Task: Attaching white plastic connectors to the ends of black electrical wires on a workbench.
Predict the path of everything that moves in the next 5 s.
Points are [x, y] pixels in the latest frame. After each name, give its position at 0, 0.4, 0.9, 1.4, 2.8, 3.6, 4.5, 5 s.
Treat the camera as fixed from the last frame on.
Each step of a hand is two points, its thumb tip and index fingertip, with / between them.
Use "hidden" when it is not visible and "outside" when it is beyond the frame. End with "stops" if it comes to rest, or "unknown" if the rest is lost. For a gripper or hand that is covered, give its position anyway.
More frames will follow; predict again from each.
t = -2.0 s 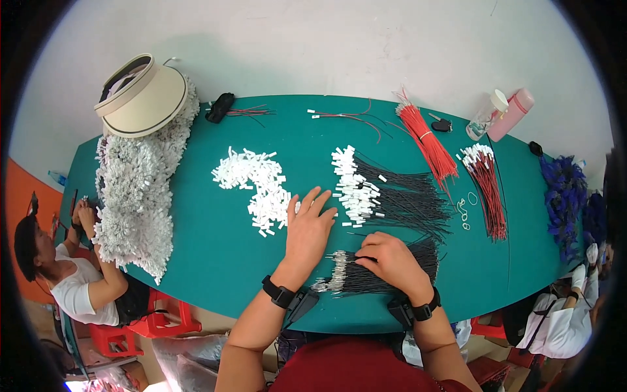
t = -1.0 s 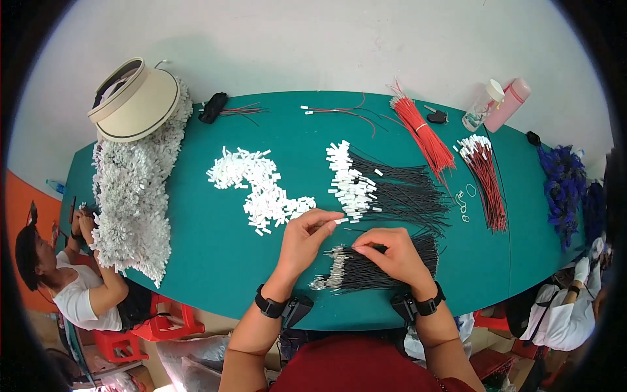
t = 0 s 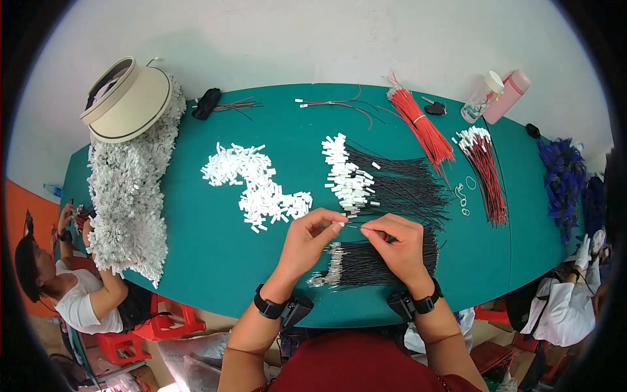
left hand: [339, 224]/[344, 220] [338, 222]/[342, 217] [331, 219]/[334, 216] [334, 222]/[337, 217] [344, 233]/[345, 229] [305, 225]/[305, 217] [326, 223]/[326, 216] [332, 221]/[336, 220]
right hand: [366, 231]/[366, 227] [366, 230]/[365, 225] [365, 232]/[365, 227] [366, 232]/[366, 228] [361, 237]/[362, 234] [360, 260]/[362, 254] [359, 241]/[357, 237] [365, 232]/[364, 228]

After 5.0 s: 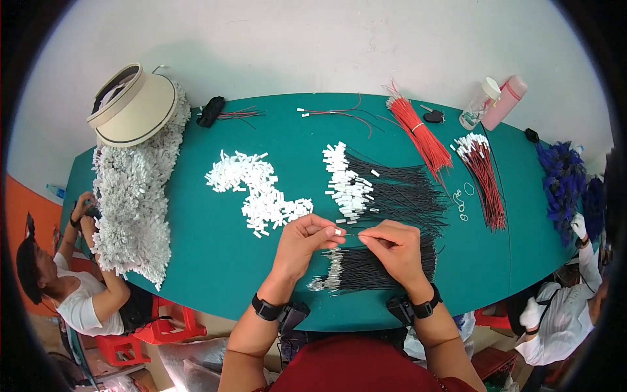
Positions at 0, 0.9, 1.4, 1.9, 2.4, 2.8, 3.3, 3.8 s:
white plastic connector: [338, 231] [339, 230] [342, 234] [344, 236] [346, 237] [348, 237] [349, 240] hidden
left hand: [332, 227]/[335, 226] [335, 233]/[337, 225] [338, 236]/[339, 230] [339, 238]/[340, 232] unknown
right hand: [364, 238]/[363, 233] [364, 239]/[363, 235] [362, 240]/[361, 236] [362, 240]/[362, 236] [362, 240]/[363, 238] [364, 238]/[364, 237] [360, 242]/[360, 240] [375, 228]/[376, 218]

